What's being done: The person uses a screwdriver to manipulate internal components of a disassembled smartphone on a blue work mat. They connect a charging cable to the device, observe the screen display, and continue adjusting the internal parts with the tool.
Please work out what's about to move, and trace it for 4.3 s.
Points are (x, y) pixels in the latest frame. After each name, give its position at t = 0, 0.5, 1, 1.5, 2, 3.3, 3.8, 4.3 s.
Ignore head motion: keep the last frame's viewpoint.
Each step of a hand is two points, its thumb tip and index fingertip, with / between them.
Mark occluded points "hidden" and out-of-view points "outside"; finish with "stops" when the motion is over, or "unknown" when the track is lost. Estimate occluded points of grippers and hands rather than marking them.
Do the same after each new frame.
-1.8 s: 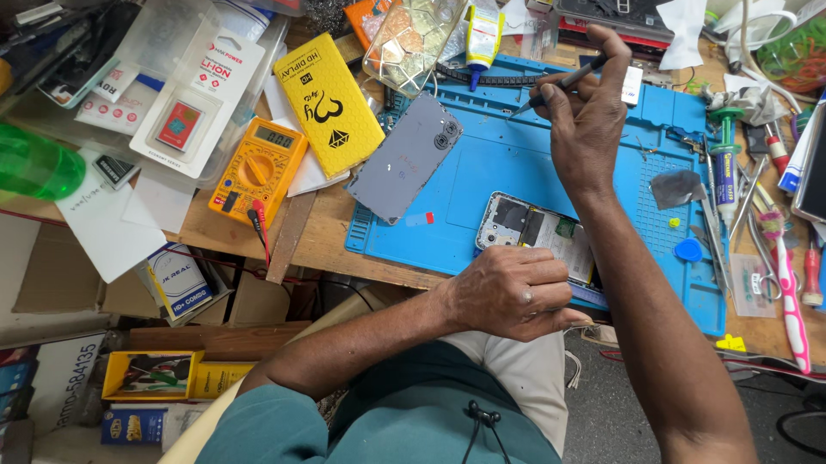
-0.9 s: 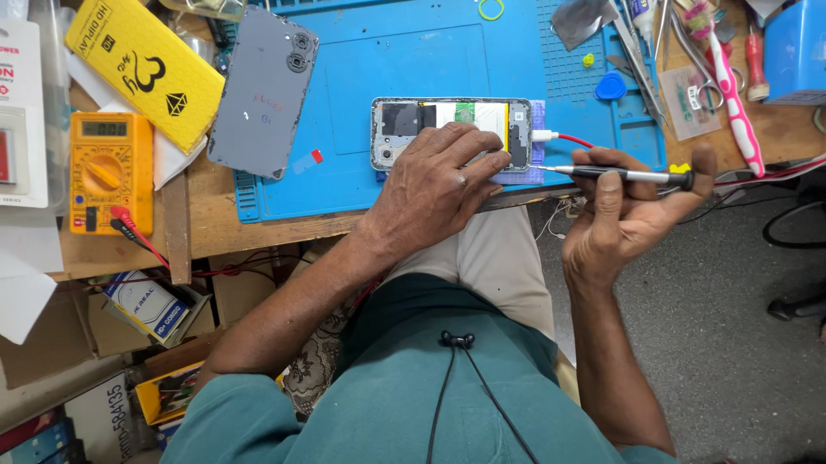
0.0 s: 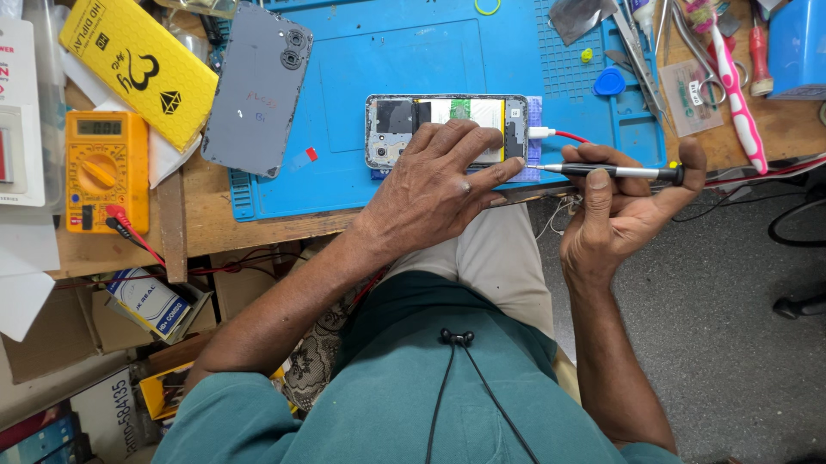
black and silver precision screwdriver: (607, 170) (609, 171) (607, 164) (543, 157) (540, 156) (554, 148) (567, 2) outside
opened smartphone with exposed battery: (445, 131) (446, 133) (444, 132) (438, 132) (437, 136) (447, 135) (440, 129) (399, 122)
left hand: (497, 206)/(521, 163) (500, 207)/(515, 158) (498, 205)/(513, 160) (486, 200)/(509, 161) (486, 197)/(505, 162) (492, 198)/(522, 162) (491, 188)/(487, 162) (390, 187)/(406, 174)
right hand: (597, 169)/(684, 153) (601, 168)/(690, 154) (591, 156)/(675, 133) (522, 171)/(552, 119) (520, 164)/(554, 114) (531, 165)/(564, 115) (525, 28)/outside outside

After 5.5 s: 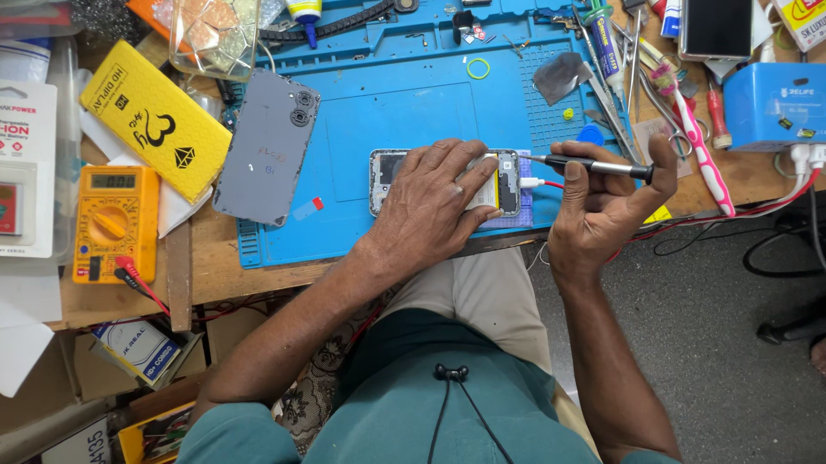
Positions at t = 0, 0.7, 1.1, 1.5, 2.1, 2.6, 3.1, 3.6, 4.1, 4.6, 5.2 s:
black and silver precision screwdriver: (591, 165) (598, 166) (598, 167) (593, 168) (553, 117) (552, 109) (553, 109) (551, 110) (547, 116) (539, 109) (396, 36)
opened smartphone with exposed battery: (445, 182) (451, 183) (452, 183) (449, 184) (446, 182) (445, 177) (445, 180) (442, 178) (442, 180) (441, 182) (409, 180)
left hand: (495, 216)/(491, 159) (514, 212)/(517, 154) (514, 213)/(512, 151) (506, 218)/(505, 152) (500, 258)/(494, 172) (502, 266)/(490, 171) (503, 268)/(490, 173) (501, 268)/(489, 173) (501, 267)/(491, 173) (503, 270)/(489, 175) (407, 228)/(389, 201)
right hand: (575, 160)/(649, 148) (581, 164)/(653, 150) (580, 164)/(656, 151) (575, 167)/(646, 152) (525, 140)/(545, 84) (521, 128)/(548, 75) (514, 125)/(548, 67) (519, 126)/(541, 71) (532, 139)/(545, 81) (523, 129)/(548, 73) (385, 41)/outside

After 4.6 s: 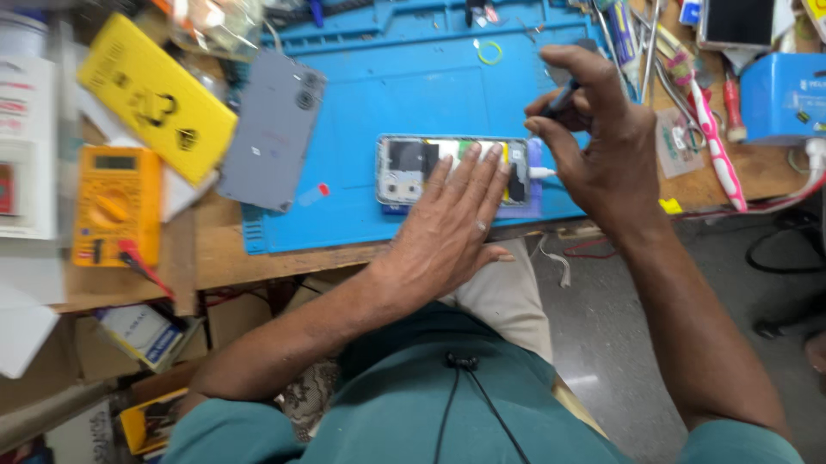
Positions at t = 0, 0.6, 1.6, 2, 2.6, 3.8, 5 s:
black and silver precision screwdriver: (561, 98) (416, 14) (610, 164) (605, 161) (607, 160) (606, 159) (543, 130)
opened smartphone with exposed battery: (453, 170) (430, 165) (455, 169) (456, 173) (456, 170) (454, 170) (450, 165)
left hand: (511, 263)/(503, 165) (419, 215)/(401, 186) (493, 217)/(496, 162) (502, 215)/(498, 163) (501, 216)/(498, 161) (501, 218)/(497, 160) (399, 210)/(368, 109)
right hand: (541, 118)/(575, 60) (404, 19)/outside (584, 154)/(673, 140) (583, 151)/(664, 137) (583, 151)/(664, 137) (581, 151)/(662, 137) (520, 140)/(551, 92)

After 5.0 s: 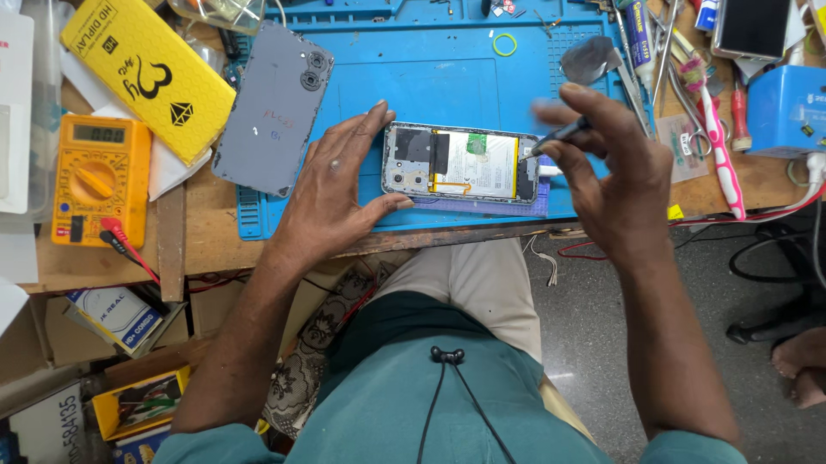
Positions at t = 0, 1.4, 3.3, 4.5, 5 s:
black and silver precision screwdriver: (563, 133) (588, 138) (592, 127) (691, 69) (624, 84)
opened smartphone with exposed battery: (461, 164) (469, 168) (465, 181) stops
left hand: (407, 208)/(379, 104) (402, 209)/(379, 114) (557, 117)/(543, 128) (493, 47)/(477, 59) (484, 45)/(474, 35)
right hand: (537, 142)/(575, 95) (553, 144)/(608, 94) (579, 131)/(588, 106) (718, 17)/(651, 44) (672, 39)/(624, 76)

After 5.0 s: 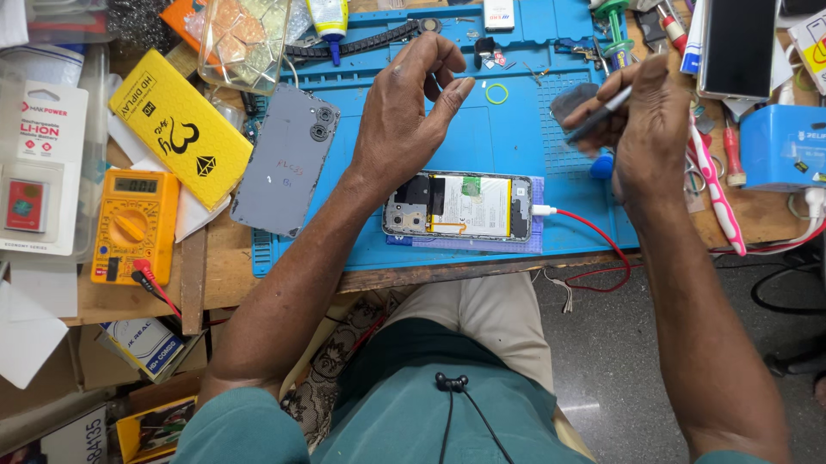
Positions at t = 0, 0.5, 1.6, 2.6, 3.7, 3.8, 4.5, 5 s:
black and silver precision screwdriver: (604, 111) (595, 114) (567, 147) (548, 130) (544, 133) (526, 133) (448, 81) (438, 15)
left hand: (471, 83)/(461, 74) (476, 105)/(474, 100) (513, 151)/(495, 149) (514, 140)/(514, 139) (505, 127)/(510, 133) (498, 126)/(502, 131) (448, 77)/(445, 85) (378, 32)/(383, 40)
right hand: (643, 70)/(605, 103) (612, 81)/(596, 104) (535, 138)/(535, 132) (527, 132)/(536, 137) (527, 128)/(527, 118) (524, 133)/(519, 126) (455, 92)/(465, 70) (429, 19)/(450, 33)

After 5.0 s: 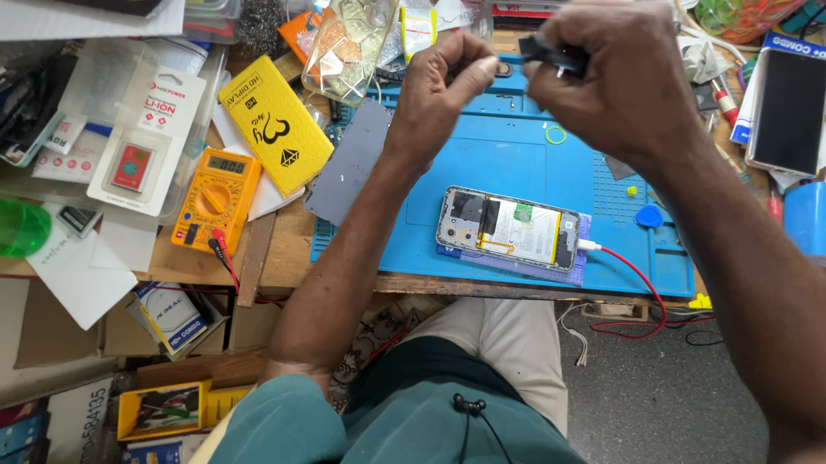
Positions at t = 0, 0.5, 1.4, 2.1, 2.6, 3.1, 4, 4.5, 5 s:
black and silver precision screwdriver: (552, 55) (676, 74) (632, 80) (629, 84) (627, 84) (583, 167) (523, 218) stops
left hand: (490, 61)/(490, 69) (497, 42)/(497, 61) (510, 53)/(514, 73) (516, 54)/(518, 74) (517, 48)/(525, 71) (451, 109)/(459, 100) (418, 231)/(422, 213) (422, 235)/(427, 216) (436, 248)/(435, 203)
right hand: (544, 57)/(557, 72) outside/(678, 53) (575, 78)/(595, 58) (574, 81)/(594, 61) (576, 79)/(596, 59) (538, 173)/(586, 139) (497, 223)/(538, 193) stops

